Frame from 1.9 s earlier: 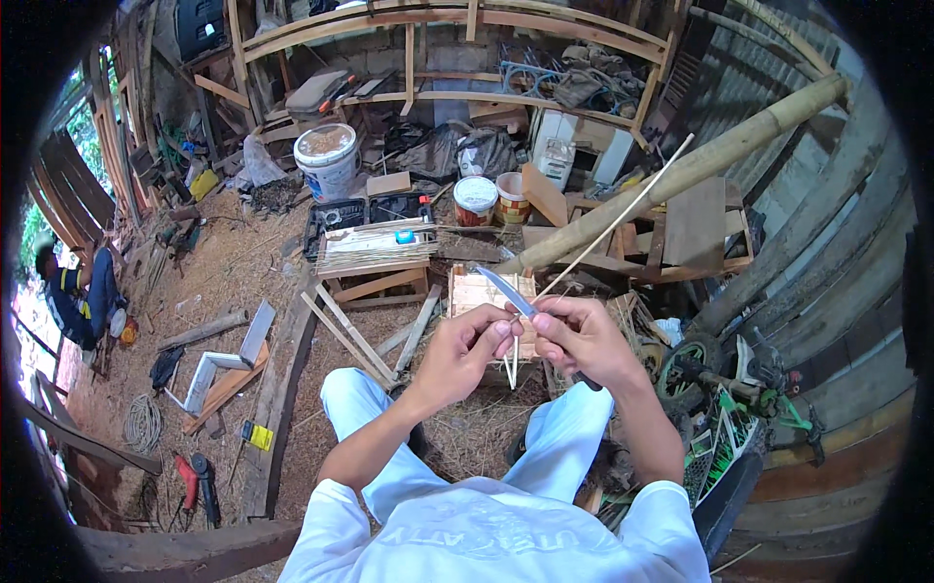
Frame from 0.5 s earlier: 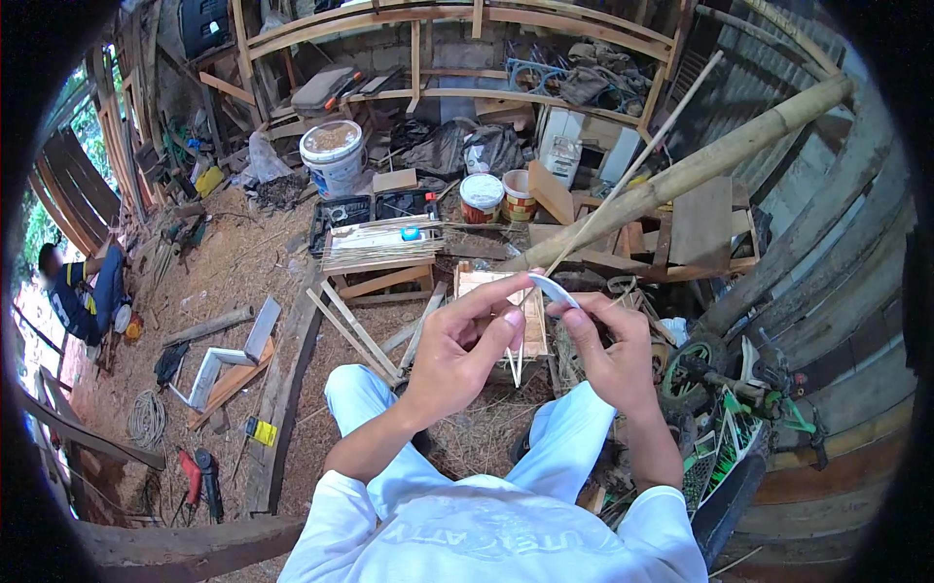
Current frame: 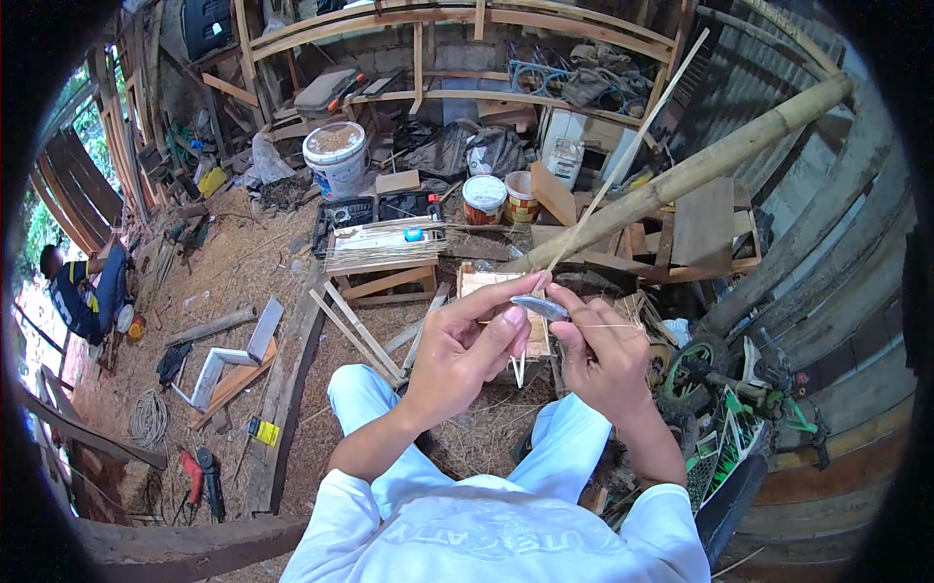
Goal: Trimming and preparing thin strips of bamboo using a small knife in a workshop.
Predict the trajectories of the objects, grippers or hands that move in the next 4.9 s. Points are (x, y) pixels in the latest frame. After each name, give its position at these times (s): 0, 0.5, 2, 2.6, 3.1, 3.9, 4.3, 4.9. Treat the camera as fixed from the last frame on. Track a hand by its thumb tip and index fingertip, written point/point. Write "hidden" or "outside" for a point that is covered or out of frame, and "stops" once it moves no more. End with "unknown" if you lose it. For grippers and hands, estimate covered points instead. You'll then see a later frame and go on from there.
small knife with dark handle: (549, 309) (544, 301) (576, 261) (541, 281) (591, 219) (561, 227) (523, 273) (604, 178)
thin bamboo strip: (613, 178) (604, 179) (586, 184) (603, 182) (598, 200) (507, 211) (555, 209) (554, 257)
left hand: (517, 309)/(536, 273) (514, 306)/(528, 277) (518, 303)/(527, 275) (519, 306)/(528, 282) (519, 311)/(531, 285) (470, 314)/(477, 290) (504, 307)/(515, 282) (500, 340)/(512, 315)
right hand: (554, 316)/(557, 283) (549, 311)/(552, 277) (574, 276)/(581, 250) (557, 291)/(556, 273) (596, 237)/(596, 233) (575, 234)/(574, 226) (534, 278)/(538, 269) (607, 185)/(605, 183)

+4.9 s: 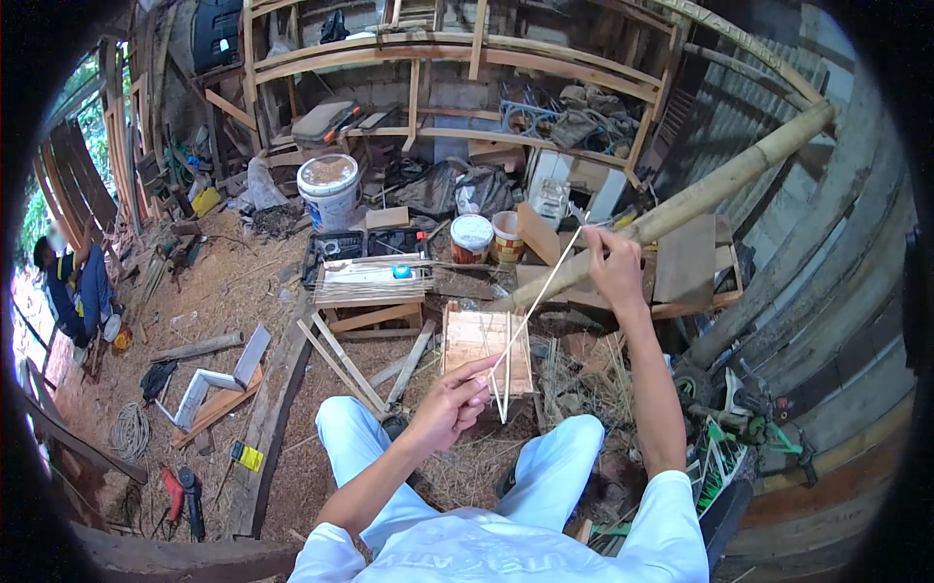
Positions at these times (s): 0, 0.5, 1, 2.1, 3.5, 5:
small knife with dark handle: (587, 223) (495, 327) (586, 214) (552, 252) (554, 247) (552, 263)
thin bamboo strip: (537, 299) (533, 241) (548, 278) (533, 270) (520, 276) (536, 286)
left hand: (485, 376)/(497, 353) (482, 335)/(495, 311) (488, 369)/(503, 344) (475, 356)/(494, 333) (460, 373)/(475, 352) (505, 337)/(514, 322)
right hand: (589, 230)/(588, 227) (505, 333)/(508, 320) (588, 219)/(588, 218) (560, 260)/(558, 257) (545, 245)/(532, 245) (559, 273)/(560, 271)

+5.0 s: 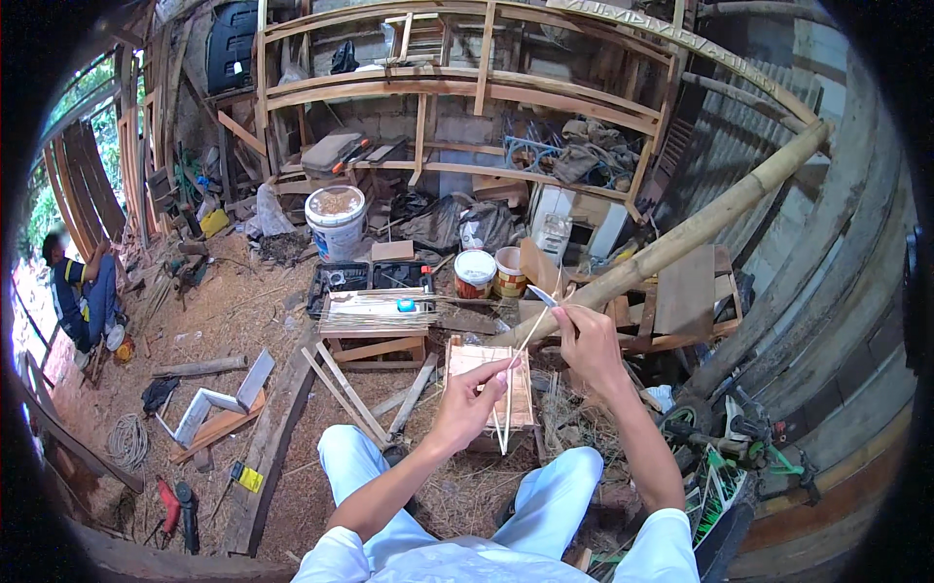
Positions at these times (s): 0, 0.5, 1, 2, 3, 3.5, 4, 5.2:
small knife with dark handle: (550, 302) (525, 326) (579, 300) (503, 356) (515, 362) (587, 306) (587, 300) (538, 351)
thin bamboo strip: (536, 324) (524, 332) (513, 344) (515, 318) (530, 335) (522, 343) (528, 355) (521, 343)
left hand: (505, 372)/(514, 358) (497, 375)/(504, 364) (483, 375)/(492, 367) (492, 363)/(500, 355) (499, 372)/(507, 361) (493, 383)/(503, 375) (498, 384)/(510, 382) (498, 381)/(510, 384)
right hand: (557, 311)/(558, 309) (536, 341)/(534, 340) (576, 311)/(576, 311) (517, 362)/(519, 352) (533, 360)/(535, 351) (592, 309)/(588, 310) (586, 314)/(580, 309) (549, 348)/(545, 342)

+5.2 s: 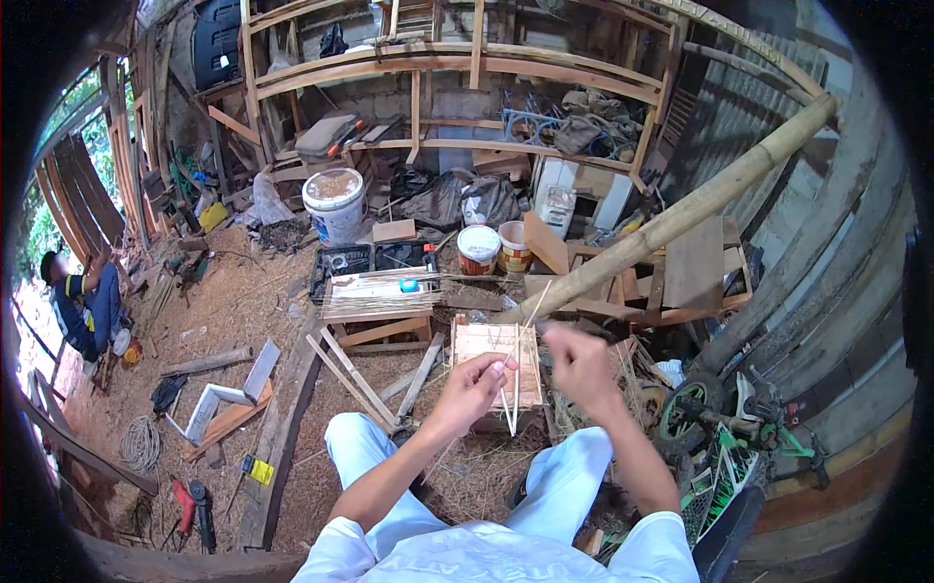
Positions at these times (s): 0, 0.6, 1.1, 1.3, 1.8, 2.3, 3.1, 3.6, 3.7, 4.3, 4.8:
small knife with dark handle: (547, 331) (532, 326) (525, 340) (588, 291) (521, 338) (548, 311) (591, 305) (527, 344) (518, 352) (495, 358) (498, 380)
thin bamboo strip: (528, 322) (526, 319) (531, 316) (535, 322) (523, 319) (525, 330) (514, 326) (480, 286) (481, 293) (474, 319) (479, 353)
left hand: (506, 364)/(518, 365) (504, 357)/(518, 363) (507, 359)/(516, 358) (505, 366)/(513, 364) (497, 361)/(500, 351) (495, 363)/(499, 353) (484, 357)/(486, 347) (487, 303)/(491, 298) (487, 303)/(490, 299) (461, 292)/(462, 286) (456, 329)/(457, 325)
right hand: (558, 327)/(555, 321) (550, 332)/(545, 325) (544, 340)/(540, 331) (583, 306)/(577, 299) (552, 332)/(545, 326) (563, 318)/(559, 316) (590, 303)/(585, 304) (511, 348)/(515, 337) (505, 353)/(509, 343) (493, 363)/(494, 354) (501, 389)/(503, 384)

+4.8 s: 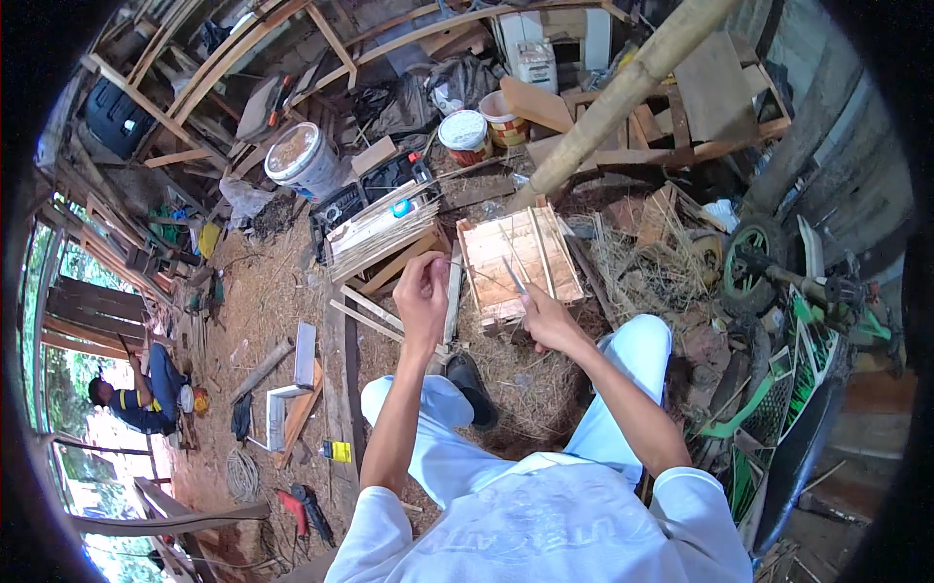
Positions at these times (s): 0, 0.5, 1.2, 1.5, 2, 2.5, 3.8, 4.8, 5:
small knife with dark handle: (522, 289) (488, 301) (524, 306) (524, 307) (523, 309) (511, 299) (515, 303) (503, 292) (515, 307)
thin bamboo strip: (482, 274) (469, 275) (505, 283) (506, 281) (500, 282) (506, 283) stops
left hand: (443, 256)/(444, 251) (453, 270)/(451, 266) (474, 274)/(473, 268) (469, 273)/(469, 266) (467, 268)/(466, 263) (480, 267)/(477, 263) (479, 257)/(475, 257) (475, 253)/(472, 251) (470, 251)/(468, 251)
right hand: (528, 300)/(531, 291) (493, 309)/(503, 310) (530, 321)/(533, 309) (530, 318)/(534, 310) (525, 323)/(525, 310) (521, 314)/(521, 307) (517, 317)/(519, 307) (506, 309)/(510, 303) (514, 320)/(518, 311)

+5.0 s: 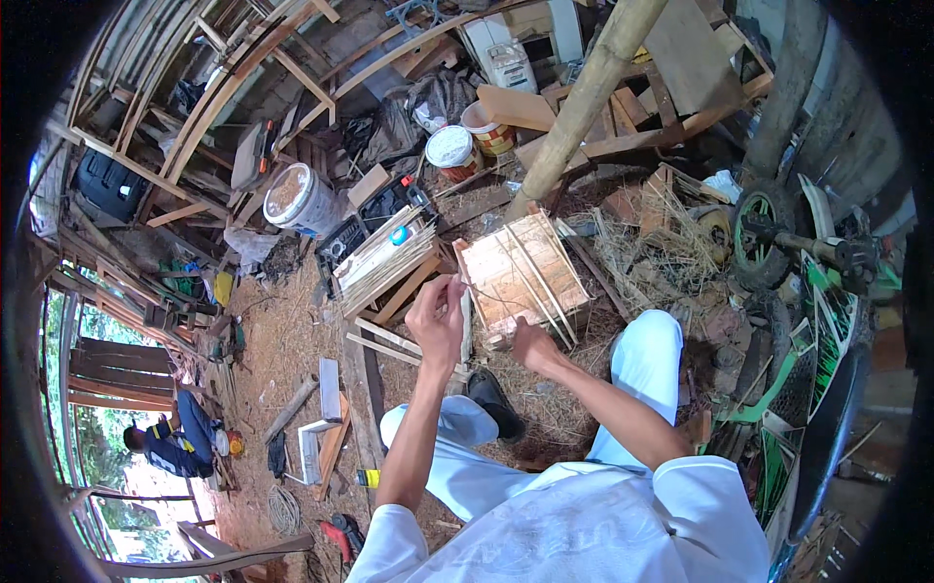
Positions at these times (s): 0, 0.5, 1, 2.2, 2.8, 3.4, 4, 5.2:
small knife with dark handle: (518, 321) (542, 320) (528, 297) (504, 287) (520, 318) (515, 398) (588, 357) (545, 395)
thin bamboo strip: (496, 299) (506, 289) (486, 283) (475, 236) (502, 309) (493, 340) (551, 344) (521, 387)
left hand: (454, 278)/(452, 278) (468, 273)/(460, 268) (489, 279)/(486, 276) (477, 312)/(488, 308) (481, 380)/(485, 371) (472, 417)/(472, 410) (512, 412)/(512, 405) (500, 448)/(499, 440)
right hand: (519, 335)/(522, 325) (541, 336)/(546, 325) (539, 299)/(545, 302) (505, 290)/(496, 279) (505, 321)/(499, 320) (493, 384)/(474, 375) (559, 337)/(546, 339) (516, 383)/(515, 383)

